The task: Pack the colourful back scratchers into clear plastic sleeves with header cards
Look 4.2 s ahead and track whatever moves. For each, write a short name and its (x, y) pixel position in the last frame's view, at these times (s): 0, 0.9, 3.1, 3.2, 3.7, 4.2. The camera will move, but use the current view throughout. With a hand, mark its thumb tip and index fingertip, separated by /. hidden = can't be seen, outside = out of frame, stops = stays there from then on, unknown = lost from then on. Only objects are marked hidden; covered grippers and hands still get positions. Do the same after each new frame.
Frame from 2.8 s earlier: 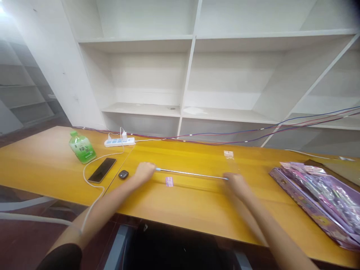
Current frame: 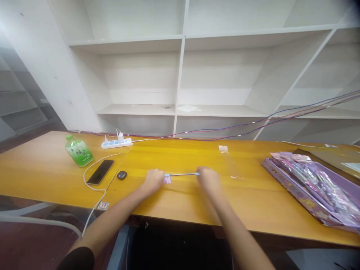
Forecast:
light blue telescopic back scratcher: (181, 175) (180, 176) (191, 171) (182, 167) (172, 154) (165, 151)
left hand: (157, 176)/(156, 178) (176, 178)/(171, 177) (165, 173)/(164, 174) (175, 169)/(172, 171) (164, 161)/(164, 165) (166, 161)/(166, 164)
right hand: (205, 175)/(201, 177) (189, 175)/(188, 178) (225, 172)/(221, 172) (200, 164)/(200, 166) (226, 160)/(228, 159) unknown

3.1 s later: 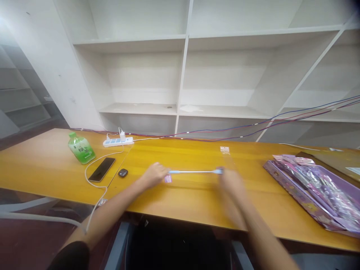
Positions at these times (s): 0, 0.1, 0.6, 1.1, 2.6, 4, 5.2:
light blue telescopic back scratcher: (191, 172) (183, 167) (173, 154) (166, 151) (203, 161) (190, 168) (194, 167)
clear plastic sleeve: (229, 161) (229, 161) (229, 161) hidden (162, 153) (173, 158) (159, 160)
left hand: (165, 173)/(164, 175) (175, 170)/(173, 172) (165, 161)/(165, 165) (167, 161)/(167, 164) (180, 171)/(176, 169) (182, 175)/(180, 160) (175, 165)/(172, 157)
right hand: (226, 173)/(222, 173) (201, 165)/(201, 167) (227, 161)/(229, 161) unknown

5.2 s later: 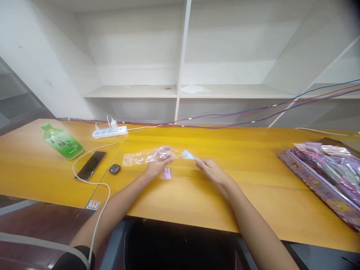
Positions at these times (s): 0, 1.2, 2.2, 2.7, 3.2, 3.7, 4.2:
light blue telescopic back scratcher: (197, 160) (193, 161) (185, 165) (177, 155) (176, 154) (168, 159) (165, 157)
clear plastic sleeve: (151, 157) (154, 157) (158, 160) (148, 154) (148, 154) (144, 156) (142, 155)
left hand: (173, 159)/(170, 149) (174, 161)/(172, 150) (178, 164)/(178, 157) (164, 150)/(162, 147) (168, 156)/(164, 153) (175, 163)/(172, 157) (171, 161)/(168, 155)
right hand: (195, 159)/(204, 168) (191, 161)/(198, 170) (184, 165)/(187, 171) (192, 161)/(193, 161) (193, 158)/(192, 157) (185, 165)/(185, 162) (187, 162)/(189, 161)

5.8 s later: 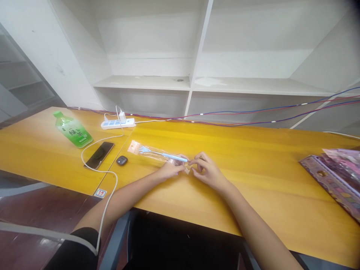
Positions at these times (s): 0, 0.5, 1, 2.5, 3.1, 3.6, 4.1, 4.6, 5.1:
light blue telescopic back scratcher: (164, 154) (168, 152) (173, 150) (186, 146) (185, 145) (187, 143) (174, 131) (176, 129) (178, 131)
clear plastic sleeve: (160, 154) (167, 152) (171, 147) (186, 144) (184, 143) (186, 140) (172, 126) (176, 127) (178, 128)
left hand: (189, 169)/(188, 162) (182, 153)/(185, 156) (185, 157)/(182, 153) (193, 172)/(191, 162) (192, 170)/(189, 162) (192, 168)/(188, 160) (181, 153)/(178, 146) (176, 152)/(174, 147) (177, 153)/(175, 148)
right hand: (193, 168)/(189, 165) (195, 165)/(192, 166) (193, 169)/(190, 170) (190, 165)/(194, 176) (190, 165)/(194, 175) (190, 166)/(194, 175) (183, 172)/(179, 167) (178, 176)/(173, 165) (179, 179)/(179, 169)

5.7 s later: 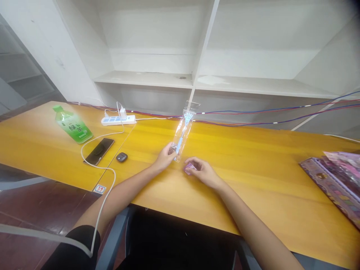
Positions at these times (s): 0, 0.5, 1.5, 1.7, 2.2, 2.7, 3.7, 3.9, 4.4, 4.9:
light blue telescopic back scratcher: (183, 133) (200, 154) (178, 181) (177, 183) (175, 189) (173, 197) (174, 198) stops
clear plastic sleeve: (184, 130) (202, 154) (179, 177) (178, 180) (176, 184) (174, 190) (175, 192) stops
small pink header card: (190, 168) (206, 152) (186, 172) (185, 174) (187, 168) (198, 154) (195, 156) (194, 157) (191, 159) (188, 161)
left hand: (179, 154)/(178, 150) (188, 173)/(187, 167) (185, 156)/(187, 150) (185, 156)/(188, 149) (183, 160)/(189, 146) (186, 167)/(193, 151) (179, 155)/(190, 153) stops
right hand: (185, 168)/(185, 164) (205, 151)/(201, 150) (181, 174)/(183, 177) (181, 176)/(182, 179) (183, 169)/(181, 169) (196, 155)/(196, 155) (197, 156)/(195, 151) (195, 158)/(192, 153) stops

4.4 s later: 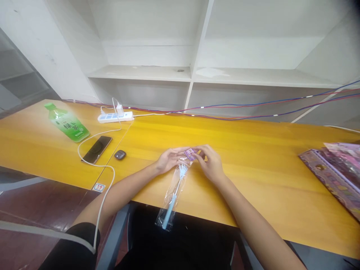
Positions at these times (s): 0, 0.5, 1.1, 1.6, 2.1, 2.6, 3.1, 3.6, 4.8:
light blue telescopic back scratcher: (175, 196) (175, 196) (175, 194) (175, 194) (175, 193) (178, 193) (179, 190) (179, 187) (180, 195)
left hand: (179, 151)/(191, 149) (178, 151)/(191, 147) (178, 150)/(190, 146) (177, 151)/(190, 146) (178, 151)/(190, 145) (189, 158)/(189, 152) (186, 153)/(186, 147) (185, 150)/(183, 150) (185, 156)/(177, 157)
right hand: (194, 153)/(192, 150) (195, 154)/(190, 150) (195, 156)/(192, 150) (195, 156)/(191, 150) (194, 153)/(194, 148) (195, 153)/(188, 151) (192, 158)/(184, 154) (200, 152)/(195, 154) (185, 158)/(190, 163)

